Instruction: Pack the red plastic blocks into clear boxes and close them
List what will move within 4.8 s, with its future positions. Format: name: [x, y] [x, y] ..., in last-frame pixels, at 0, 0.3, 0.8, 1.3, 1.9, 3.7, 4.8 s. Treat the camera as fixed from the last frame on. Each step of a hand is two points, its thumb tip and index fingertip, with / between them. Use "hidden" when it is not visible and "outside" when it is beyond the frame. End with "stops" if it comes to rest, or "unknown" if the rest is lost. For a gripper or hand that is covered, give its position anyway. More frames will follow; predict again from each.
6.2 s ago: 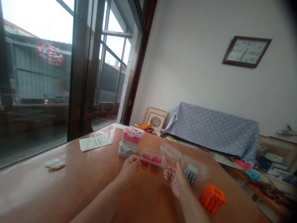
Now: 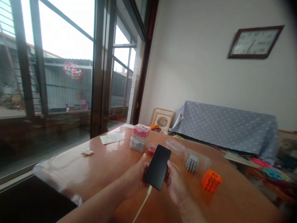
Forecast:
black smartphone with white cable: [158, 167] [165, 160] stops
left hand: [148, 157]/[156, 169] [156, 151]/[174, 169] [158, 151]/[172, 167] [156, 151]/[172, 167] [157, 150]/[172, 167] [160, 152]/[173, 168] [158, 152]/[171, 162]
right hand: [167, 161]/[162, 162] [176, 154]/[169, 156] [173, 158]/[169, 163] stops

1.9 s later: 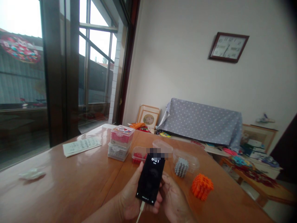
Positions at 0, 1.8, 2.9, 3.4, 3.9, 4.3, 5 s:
left hand: [141, 164]/[162, 187] [145, 166]/[164, 188] [143, 165]/[160, 177] stops

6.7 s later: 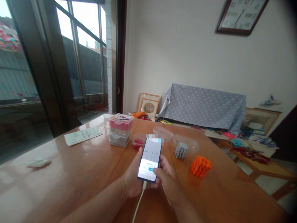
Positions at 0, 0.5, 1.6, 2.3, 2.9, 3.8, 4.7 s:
black smartphone with white cable: [150, 160] [149, 160] [153, 164] [162, 171] [157, 166] [160, 169] [153, 162]
left hand: [143, 150]/[161, 161] [142, 150]/[159, 160] [146, 153]/[164, 171] [155, 159]/[168, 180] [150, 155]/[164, 172] [154, 159]/[166, 177] [145, 151]/[163, 167]
right hand: [154, 169]/[152, 157] [152, 169]/[152, 155] [165, 157]/[164, 148] [168, 153]/[176, 144] [170, 154]/[167, 147] [168, 154]/[173, 146] [163, 159]/[158, 156]

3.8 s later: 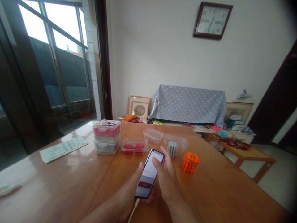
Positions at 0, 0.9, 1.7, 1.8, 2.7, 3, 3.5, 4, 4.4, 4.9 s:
black smartphone with white cable: [149, 173] [141, 168] [141, 171] [143, 172] [151, 176] [151, 176] [151, 176] [150, 176] stops
left hand: [142, 164]/[156, 181] [132, 157]/[152, 171] [133, 159]/[155, 174] [134, 160]/[156, 177] [149, 183]/[155, 181] [150, 195]/[155, 182] [152, 189]/[155, 181] [152, 187]/[155, 181] [151, 186]/[153, 179] [150, 185]/[153, 178]
right hand: [155, 157]/[161, 147] [150, 163]/[145, 160] [157, 157]/[148, 160] [163, 154]/[151, 155] [164, 152]/[157, 154] [167, 151]/[157, 153] [169, 150]/[157, 150] [169, 150]/[157, 149] [171, 151]/[159, 153] [170, 151]/[157, 152]

